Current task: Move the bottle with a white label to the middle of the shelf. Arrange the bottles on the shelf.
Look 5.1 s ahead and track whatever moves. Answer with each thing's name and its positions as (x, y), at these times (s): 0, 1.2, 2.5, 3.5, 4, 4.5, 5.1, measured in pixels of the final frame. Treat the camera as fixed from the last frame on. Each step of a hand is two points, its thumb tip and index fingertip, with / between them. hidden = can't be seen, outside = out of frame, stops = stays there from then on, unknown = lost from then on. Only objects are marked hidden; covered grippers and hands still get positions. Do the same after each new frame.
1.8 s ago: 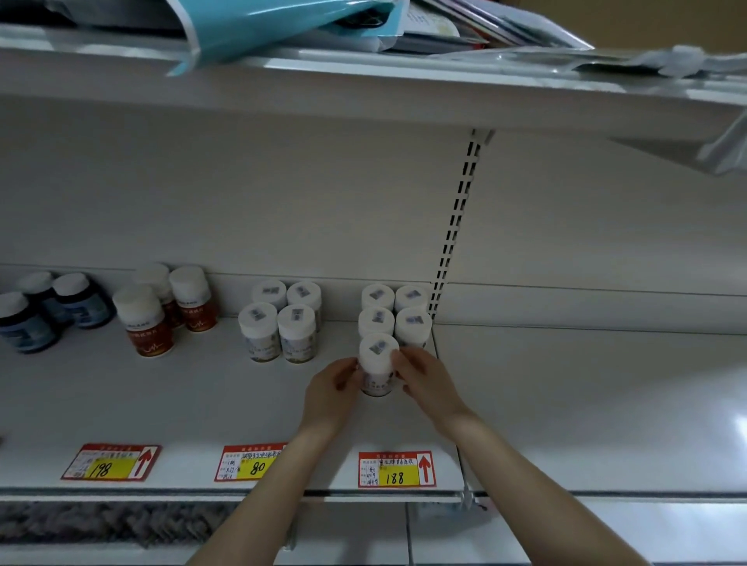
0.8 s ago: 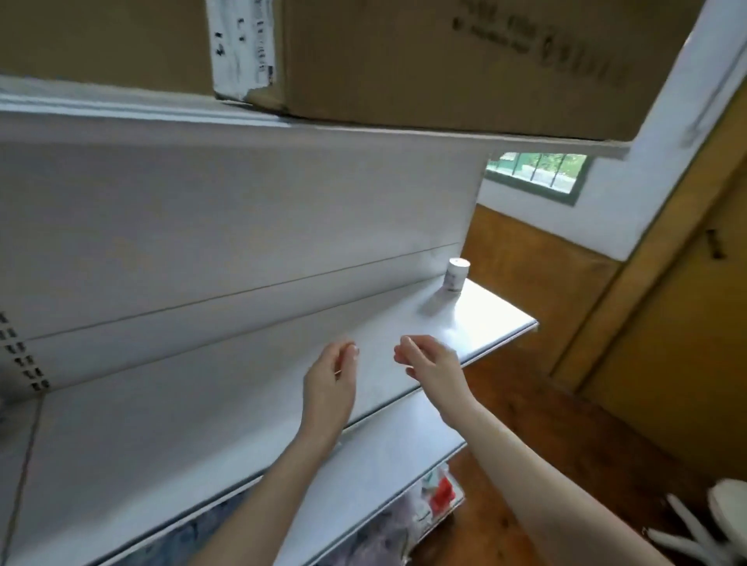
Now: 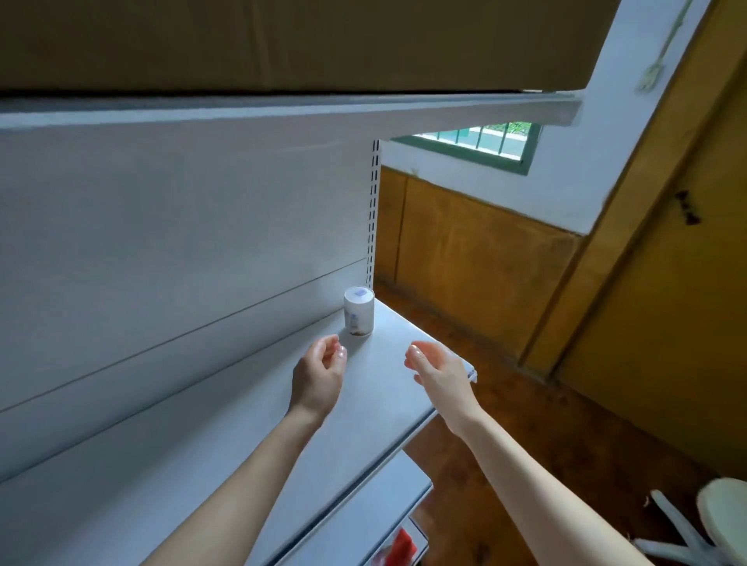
white bottle with white and gold label: (358, 310) (172, 412) hidden hidden hidden hidden hidden
left hand: (339, 346)/(335, 334) (151, 430)/(147, 417) unknown
right hand: (408, 345)/(404, 344) (189, 388)/(179, 389) unknown

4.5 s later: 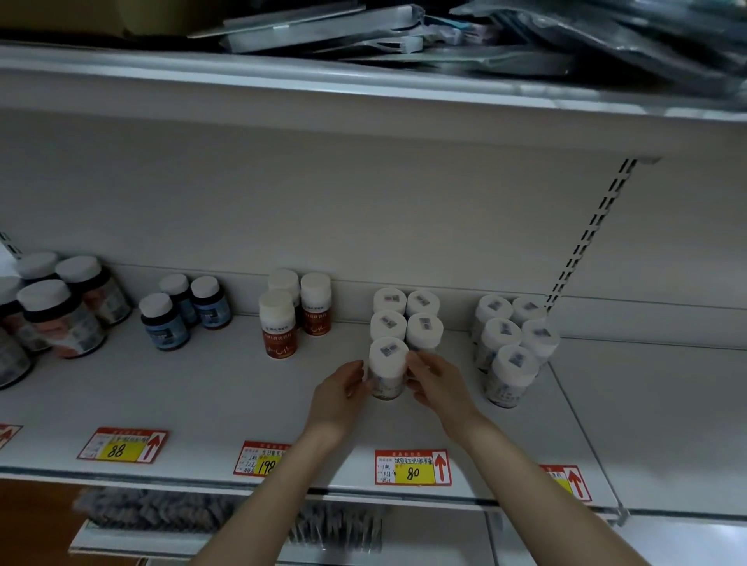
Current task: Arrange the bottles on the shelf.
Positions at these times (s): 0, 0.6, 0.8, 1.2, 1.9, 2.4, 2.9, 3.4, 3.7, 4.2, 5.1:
left hand: (367, 382)/(366, 363) (339, 422)/(337, 398) (366, 433)/(365, 407) (454, 389)/(460, 419) (481, 321)/(510, 322) (481, 319)/(504, 323) (479, 318)/(501, 325) (467, 293)/(456, 294) (393, 291)/(410, 285) (357, 308)/(369, 309) (371, 308)/(404, 316)
right hand: (408, 354)/(398, 364) (415, 407)/(408, 411) (435, 426)/(427, 430) (546, 411)/(537, 415) (571, 313)/(536, 316) (556, 306)/(515, 310) (554, 306)/(514, 313) (571, 276)/(550, 276) (515, 273)/(504, 268) (455, 301)/(440, 303) (440, 297)/(415, 302)

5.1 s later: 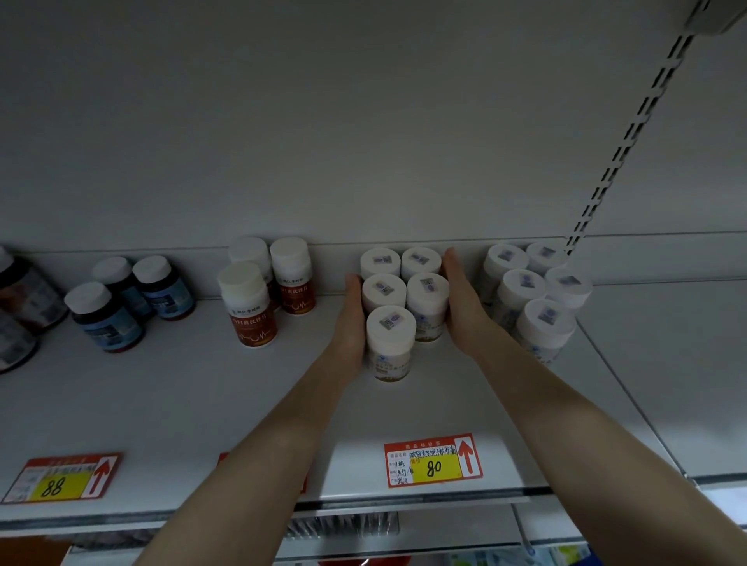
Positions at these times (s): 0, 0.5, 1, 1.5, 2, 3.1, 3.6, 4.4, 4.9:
left hand: (361, 272)/(402, 278) (317, 275)/(323, 275) (134, 269)/(173, 261) (183, 277)/(207, 279) (215, 276)/(256, 275) outside (25, 285)/(77, 287) (67, 284)/(123, 281) outside
right hand: (444, 251)/(412, 262) (462, 233)/(449, 239) (361, 205)/(351, 217) (318, 248)/(305, 263) (306, 260)/(307, 261) (170, 196)/(152, 209) (182, 273)/(209, 273) (167, 277)/(187, 275) (122, 238)/(155, 237)

